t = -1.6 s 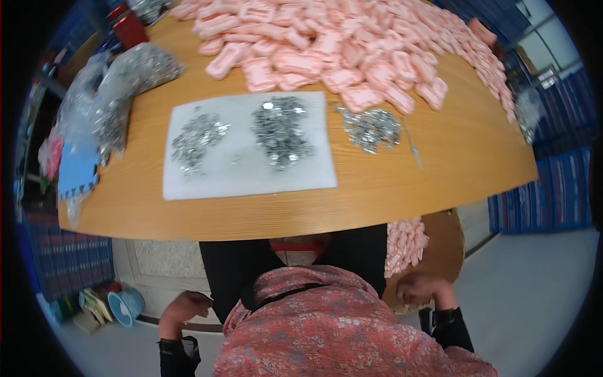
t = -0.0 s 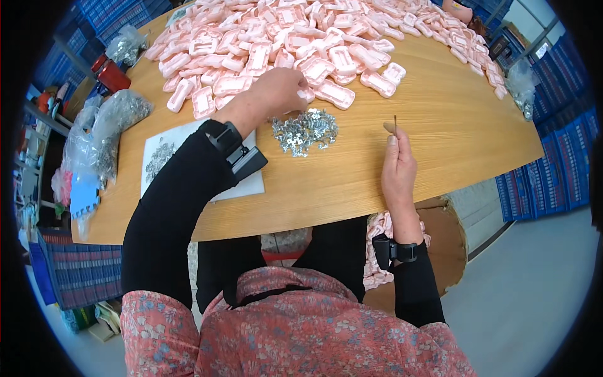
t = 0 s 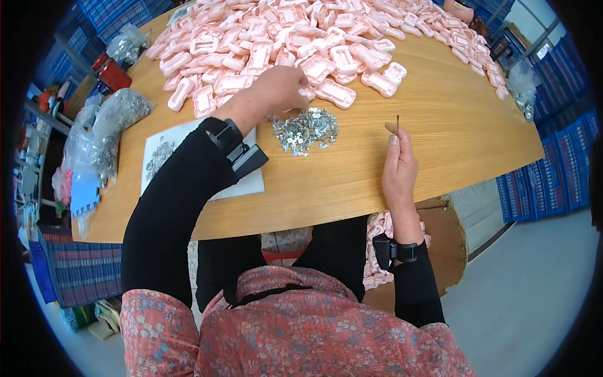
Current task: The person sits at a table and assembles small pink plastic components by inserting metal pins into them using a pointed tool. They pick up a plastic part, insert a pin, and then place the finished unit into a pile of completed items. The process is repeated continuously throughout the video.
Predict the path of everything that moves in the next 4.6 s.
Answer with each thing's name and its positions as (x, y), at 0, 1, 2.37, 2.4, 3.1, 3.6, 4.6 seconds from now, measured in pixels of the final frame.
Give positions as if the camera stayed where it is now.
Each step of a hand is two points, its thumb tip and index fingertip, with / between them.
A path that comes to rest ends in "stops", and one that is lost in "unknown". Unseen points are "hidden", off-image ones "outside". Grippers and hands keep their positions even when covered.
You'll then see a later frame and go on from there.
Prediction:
pink plastic battery shell: (305, 93) (286, 92) (211, 210) (210, 211) (218, 207) (212, 219) (221, 197)
thin pointed metal tool: (398, 127) (400, 134) (280, 145) (279, 147) (284, 161) (222, 157) (231, 181)
metal spring contact: hidden hidden hidden hidden (250, 164) (235, 174) (201, 199)
left hand: (303, 100)/(300, 86) (261, 85)/(268, 93) (165, 188)/(203, 178) (165, 189)/(203, 178) (169, 190)/(204, 177) (160, 200)/(193, 193) (199, 194)/(205, 172)
right hand: (393, 138)/(389, 130) (383, 140)/(380, 129) (256, 160)/(259, 154) (256, 161)/(259, 155) (256, 170)/(260, 163) (199, 170)/(202, 161) (203, 193)/(204, 186)

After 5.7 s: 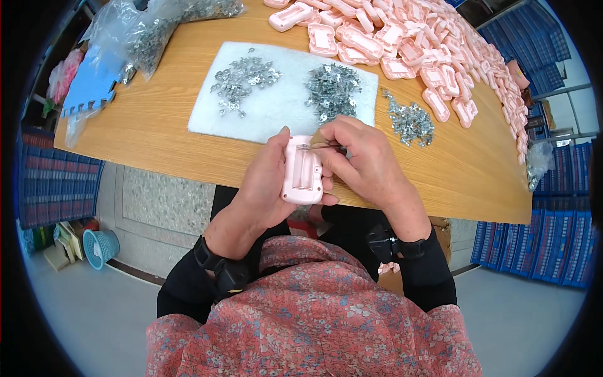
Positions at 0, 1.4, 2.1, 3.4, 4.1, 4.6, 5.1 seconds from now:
pink plastic battery shell: (303, 170) (320, 176) (315, 164) (322, 168) (304, 157) (314, 155) (363, 194)
thin pointed metal tool: (322, 145) (358, 142) (345, 149) (349, 142) (382, 158) (333, 197) (388, 200)
left hand: (284, 130)/(329, 149) (318, 158)/(326, 140) (316, 158)/(318, 135) (321, 160)/(325, 139) (317, 137)/(337, 140) (316, 136)/(329, 137) (361, 181)/(369, 147)
right hand: (322, 151)/(327, 142) (333, 160)/(336, 154) (352, 160)/(347, 148) (346, 159)/(344, 144) (366, 161)/(356, 147) (332, 189)/(340, 167) (371, 203)/(368, 186)

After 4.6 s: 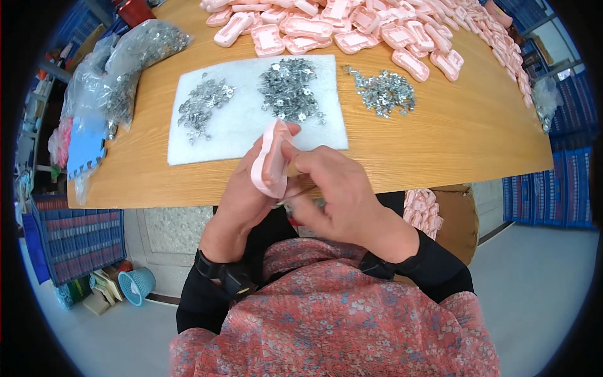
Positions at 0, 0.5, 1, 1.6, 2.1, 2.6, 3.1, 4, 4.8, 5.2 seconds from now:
pink plastic battery shell: (272, 159) (330, 186) (297, 184) (280, 175) (276, 151) (281, 148) (289, 168) (301, 174) (270, 167) (268, 173)
thin pointed metal tool: (297, 196) (362, 185) (404, 111) (327, 120) (321, 142) (330, 131) (338, 144) (323, 137) (341, 131) (326, 135)
metal spring contact: hidden hidden hidden hidden hidden hidden (290, 185) (303, 191) hidden hidden
left hand: (272, 139)/(291, 135) (318, 174)/(328, 134) (310, 183)/(323, 165) (291, 164)/(304, 147) (300, 148)/(298, 118) (302, 156)/(301, 124) (263, 132)/(310, 135) (281, 134)/(325, 152) (268, 143)/(297, 139) (267, 150)/(301, 147)
right hand: (295, 188)/(295, 164) (342, 192)/(336, 175) (407, 116)/(408, 109) (331, 127)/(334, 117) (314, 150)/(322, 140) (319, 151)/(327, 152) (315, 148)/(314, 144) (312, 152)/(315, 145) (314, 149)/(309, 137) (300, 157)/(297, 133)

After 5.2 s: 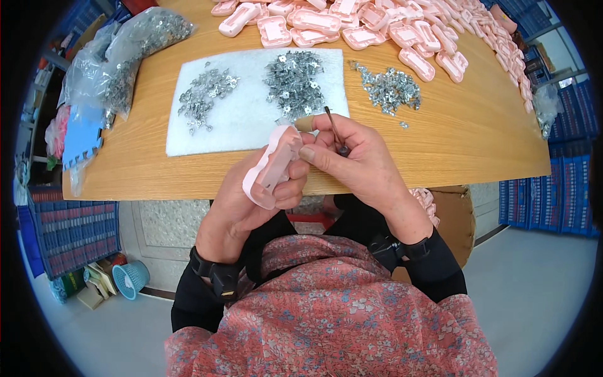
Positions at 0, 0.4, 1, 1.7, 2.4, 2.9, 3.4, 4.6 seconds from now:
pink plastic battery shell: (273, 167) (271, 164) (270, 178) (203, 199) (218, 160) (248, 164) (257, 170) (252, 149)
thin pointed metal tool: (334, 129) (339, 135) (345, 106) (202, 121) (255, 141) (274, 119) (257, 154) (264, 139)
left hand: (273, 142)/(308, 141) (271, 140)/(304, 139) (271, 152)/(308, 153) (177, 183)/(206, 162) (228, 149)/(229, 118) (217, 137)/(257, 125) (229, 135)/(265, 130) (227, 120)/(258, 111)
right hand: (307, 151)/(304, 126) (308, 151)/(312, 136) (317, 136)/(315, 134) (216, 126)/(223, 118) (248, 146)/(255, 138) (264, 141)/(265, 137) (270, 159)/(263, 144) (280, 150)/(269, 118)

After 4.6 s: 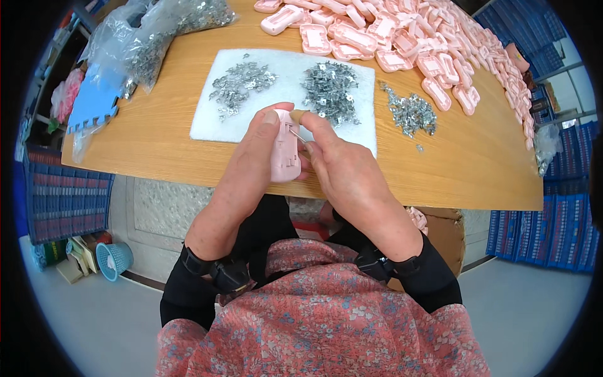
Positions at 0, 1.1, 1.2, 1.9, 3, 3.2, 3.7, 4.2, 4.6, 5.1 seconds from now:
pink plastic battery shell: (285, 146) (466, 138) (467, 130) (471, 127) (400, 159) (401, 159) (396, 153) (399, 159) stops
thin pointed metal tool: (300, 139) (457, 158) (456, 157) (468, 159) (438, 188) (431, 205) (443, 181) (450, 182) (425, 219) (450, 182)
left hand: (269, 113)/(294, 111) (473, 142)/(462, 125) (476, 137)/(465, 120) (480, 132)/(475, 113) (408, 133)/(412, 137) (406, 133)/(412, 137) (406, 130)/(413, 131) (407, 131)/(412, 132) stops
right hand: (314, 152)/(308, 120) (460, 164)/(457, 155) (461, 165)/(458, 155) (469, 166)/(462, 157) (436, 196)/(444, 173) (425, 220)/(442, 185) (433, 203)/(445, 174) (445, 195)/(443, 176) (427, 214)/(432, 205) (479, 156)/(480, 151)

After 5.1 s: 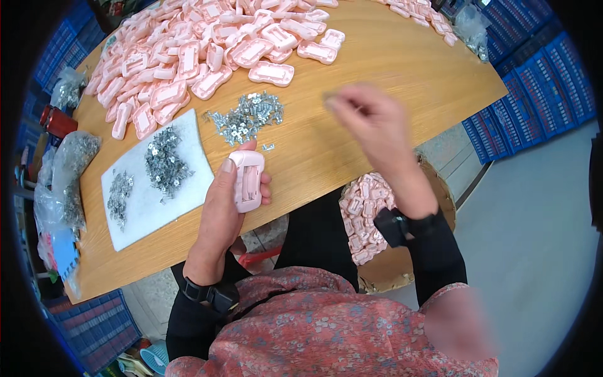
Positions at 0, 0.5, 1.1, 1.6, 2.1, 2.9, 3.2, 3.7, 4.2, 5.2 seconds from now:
pink plastic battery shell: (247, 181) (249, 181) (240, 178) (217, 199) (218, 211) (224, 199) (228, 217) (236, 218) (243, 224) (204, 238)
thin pointed metal tool: (337, 153) (344, 102) (312, 197) (301, 224) (323, 156) (281, 176) (259, 177) (233, 202) (267, 168) (242, 187)
small metal contact: (319, 149) (319, 149) (296, 179) (285, 182) (273, 185) (229, 215) (207, 212) (212, 208) hidden hidden
metal spring contact: (248, 197) (248, 198) (243, 194) hidden hidden hidden (235, 232) (242, 231) (251, 238) hidden
left hand: (227, 156)/(254, 144) (227, 158)/(257, 147) (215, 154)/(249, 141) (207, 181)/(224, 161) (222, 200)/(229, 177) (243, 214)/(235, 174) (202, 192)/(237, 183) (211, 193)/(245, 189) (224, 201)/(239, 187) (199, 213)/(220, 214)
right hand: (333, 109)/(334, 102) (328, 118)/(330, 115) (308, 207)/(308, 180) (299, 217)/(299, 207) (293, 175)/(293, 178) (257, 205)/(256, 203) (237, 199)/(242, 198) (244, 209)/(238, 199) (242, 195)/(245, 192) (219, 217)/(217, 204)

